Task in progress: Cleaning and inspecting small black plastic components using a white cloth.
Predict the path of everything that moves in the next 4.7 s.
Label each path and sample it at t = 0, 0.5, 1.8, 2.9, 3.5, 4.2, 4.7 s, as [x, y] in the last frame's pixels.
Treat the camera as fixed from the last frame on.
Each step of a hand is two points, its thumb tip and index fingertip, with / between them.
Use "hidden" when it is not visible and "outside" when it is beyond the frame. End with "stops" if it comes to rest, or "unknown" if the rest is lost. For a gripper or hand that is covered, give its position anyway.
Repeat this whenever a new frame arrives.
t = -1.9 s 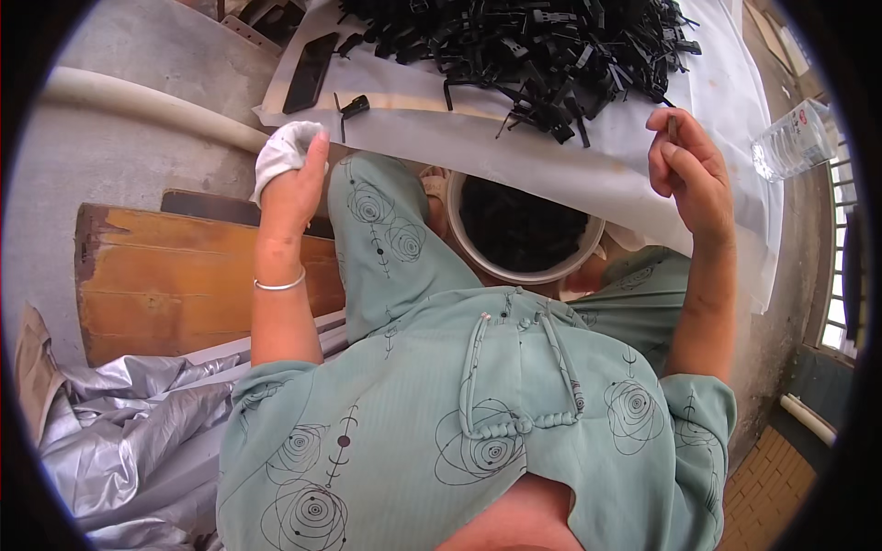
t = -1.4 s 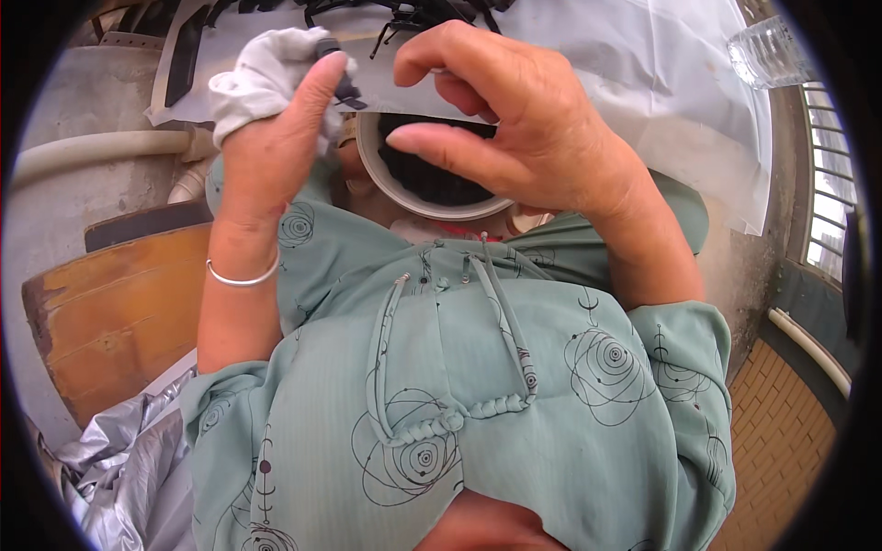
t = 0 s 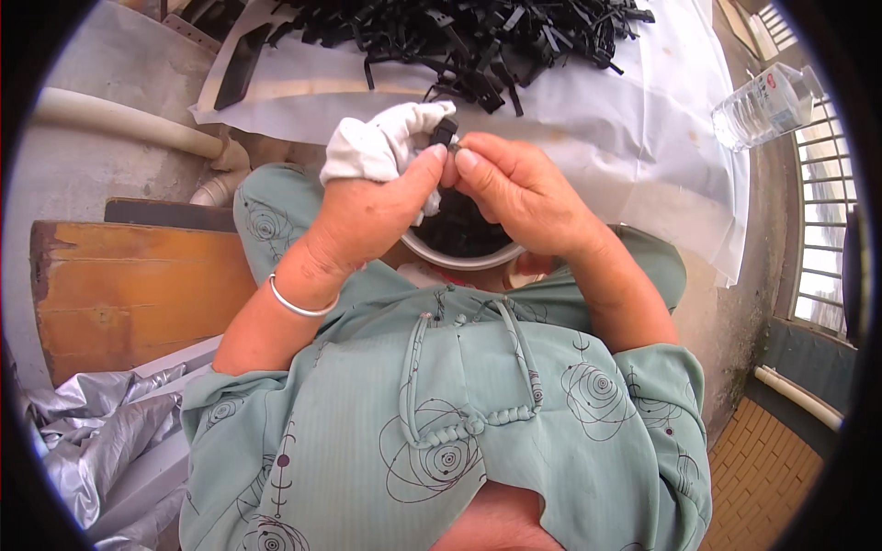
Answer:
white cloth: [375, 143] [378, 165] [413, 192] [375, 193] [381, 134] [402, 145] [392, 163]
black plastic part: [444, 132] [428, 150] hidden hidden hidden hidden hidden
black plastic part: hidden hidden [572, 58] [436, 202] [433, 122] [458, 133] [442, 151]
left hand: [441, 154]/[449, 123] [431, 164]/[431, 125] [439, 208]/[455, 181] [423, 217]/[432, 196] [448, 139]/[428, 102] [456, 149]/[458, 114] [449, 166]/[441, 123]
right hand: [456, 152]/[451, 180] [433, 150]/[430, 180] [565, 64]/[562, 103] [457, 202]/[455, 194] [453, 142]/[478, 137] [460, 144]/[469, 167] [451, 159]/[450, 170]

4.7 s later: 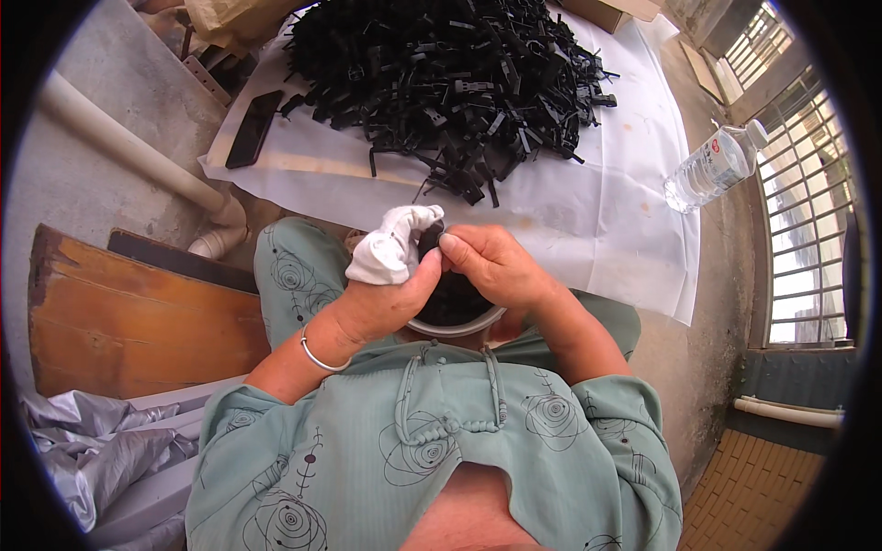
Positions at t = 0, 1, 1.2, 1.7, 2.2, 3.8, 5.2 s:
white cloth: [391, 245] [400, 233] [402, 230] [406, 235] [401, 241] [403, 154] [428, 149]
tangled bunch of black plastic parts: hidden hidden hidden hidden [466, 178] [485, 169] [517, 172]
left hand: [438, 249]/[432, 214] [436, 247]/[446, 221] [434, 242]/[444, 217] [434, 244]/[446, 216] [441, 247]/[452, 218] [470, 169]/[463, 137] [493, 172]/[483, 154]
right hand: [439, 244]/[437, 252] [441, 236]/[451, 245] [445, 237]/[452, 248] [445, 231]/[451, 253] [473, 212]/[492, 195] [511, 190]/[516, 171] [523, 206]/[504, 182]

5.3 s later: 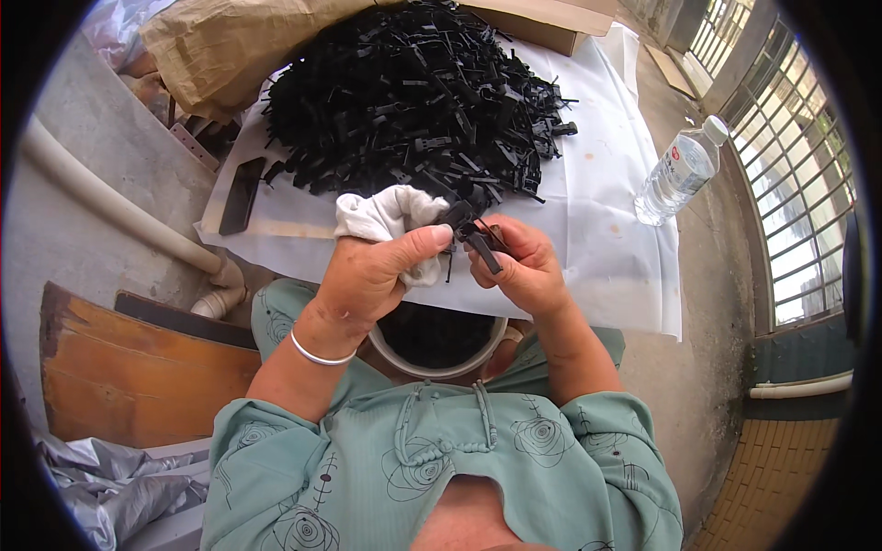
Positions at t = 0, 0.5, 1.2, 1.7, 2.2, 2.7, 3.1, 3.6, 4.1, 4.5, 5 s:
white cloth: [383, 218] [361, 207] [350, 184] [370, 228] [368, 253] [391, 272] [383, 278] [379, 277] [356, 279] [384, 293] [386, 306]
small metal blade: hidden [486, 261] [473, 255] [466, 250] [445, 274] [444, 282] [443, 289] [436, 273] [446, 283] [438, 283] hidden
tangled bunch of black plastic parts: [469, 229] [449, 236] [417, 240] stops
black plastic part: hidden hidden [534, 200] [421, 235] [427, 241] [442, 266] [433, 271] [425, 267] [395, 270] [413, 286] [411, 297]
left hand: [441, 233]/[434, 215] [433, 234]/[426, 200] [410, 181]/[404, 168] [426, 233]/[423, 215] [420, 250]/[412, 221] [443, 281]/[443, 251] [428, 280]/[430, 248] [425, 284]/[427, 254] [406, 286]/[401, 253] [415, 295]/[423, 262] [415, 311]/[422, 284]
right hand: [483, 261]/[466, 231] [464, 269]/[453, 251] [525, 205]/[528, 190] [464, 255]/[466, 242] [423, 288]/[437, 298] [453, 251]/[461, 260] [437, 289]/[455, 281] [438, 275]/[448, 286] [431, 298]/[436, 293] [427, 294]/[433, 290] [417, 302]/[429, 312]

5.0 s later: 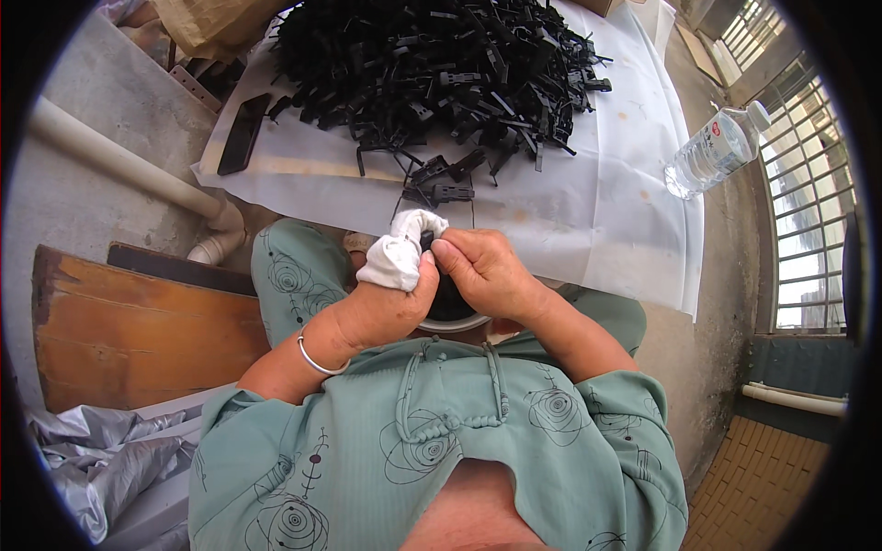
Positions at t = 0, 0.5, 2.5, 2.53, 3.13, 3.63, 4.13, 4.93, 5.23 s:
white cloth: [398, 249] [356, 228] [387, 248] [386, 246] [374, 252] [369, 212] [376, 229] [362, 224] [383, 237]
black plastic part: [453, 194] [449, 193] [417, 244] [415, 242] hidden hidden hidden hidden hidden
black plastic part: hidden hidden [418, 201] [418, 201] [418, 201] [408, 201] [424, 217] [393, 212] [412, 231]
left hand: [431, 257]/[441, 227] [396, 227]/[396, 206] [425, 260]/[436, 227] [424, 259]/[435, 226] [417, 261]/[421, 225] [413, 202]/[408, 170] [427, 237]/[426, 202] [403, 220]/[407, 187] [418, 243]/[430, 207]
right hand: [434, 247]/[445, 259] [466, 207]/[473, 193] [437, 247]/[448, 244] [437, 245]/[449, 244] [438, 221]/[453, 211] [430, 242]/[436, 240] [437, 223]/[448, 242] [443, 235]/[444, 223] [432, 245]/[442, 237]

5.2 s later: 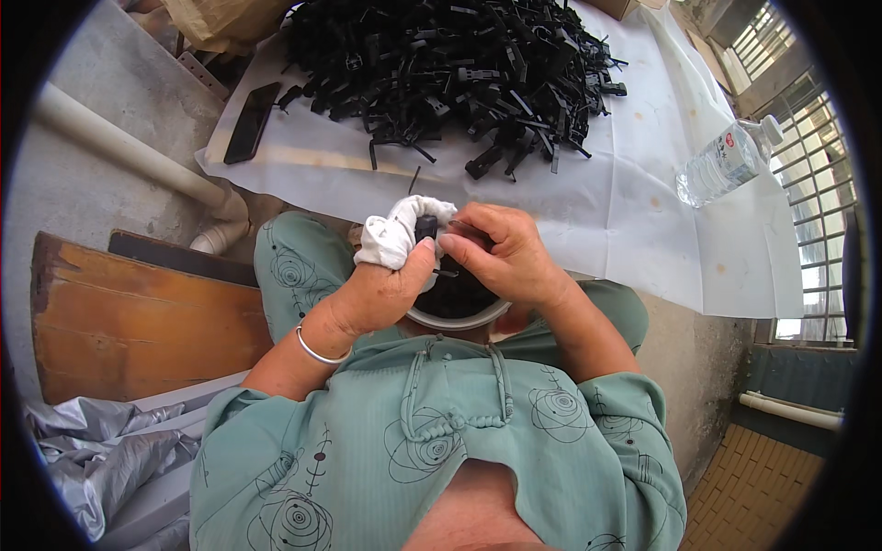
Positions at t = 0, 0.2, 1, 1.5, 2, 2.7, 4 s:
white cloth: [395, 233] [387, 225] [391, 266] [388, 243] [380, 246] [395, 231] [413, 233]
small metal blade: [462, 229] [461, 241] hidden hidden [460, 230] [477, 214] hidden
black plastic part: [426, 227] [415, 220] [421, 258] hidden hidden hidden hidden
black plastic part: [445, 166] [445, 166] [445, 166] [430, 211] [437, 246] [447, 220] [442, 226]
left hand: [431, 240]/[444, 204] [420, 234]/[435, 202] [418, 267]/[430, 235] [407, 220]/[428, 214] [427, 263]/[436, 220] [444, 245]/[448, 212] [448, 240]/[457, 210]
right hand: [445, 243]/[455, 234] [449, 256]/[458, 246] [435, 254]/[450, 261] [443, 224]/[449, 204] [449, 257]/[444, 222] [459, 224]/[470, 228] [452, 232]/[461, 243]

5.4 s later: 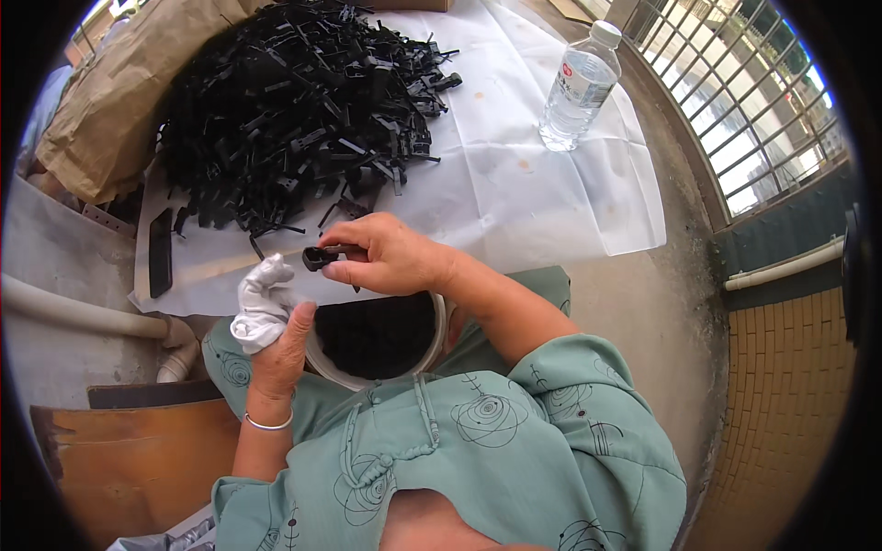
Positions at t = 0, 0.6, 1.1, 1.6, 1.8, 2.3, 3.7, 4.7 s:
white cloth: [262, 303] [315, 274] [324, 288] [271, 319] [258, 328] [273, 318] [265, 301] [304, 314]
black plastic part: [322, 256] [341, 266] [350, 282] [298, 302] [281, 303] [301, 291] [283, 287] [317, 297]
left hand: [303, 296]/[281, 265] [354, 270]/[342, 254] [362, 286]/[351, 274] [302, 300]/[305, 295] [279, 301]/[280, 301] [303, 309]/[297, 284] [301, 293]/[282, 256] [332, 306]/[325, 278]
right hand: [332, 262]/[323, 237] [547, 213]/[568, 209] [530, 251]/[539, 251] [346, 324]/[326, 301] [316, 323]/[304, 307] [309, 304]/[328, 287] [332, 298]/[331, 292] [326, 297]/[342, 303]

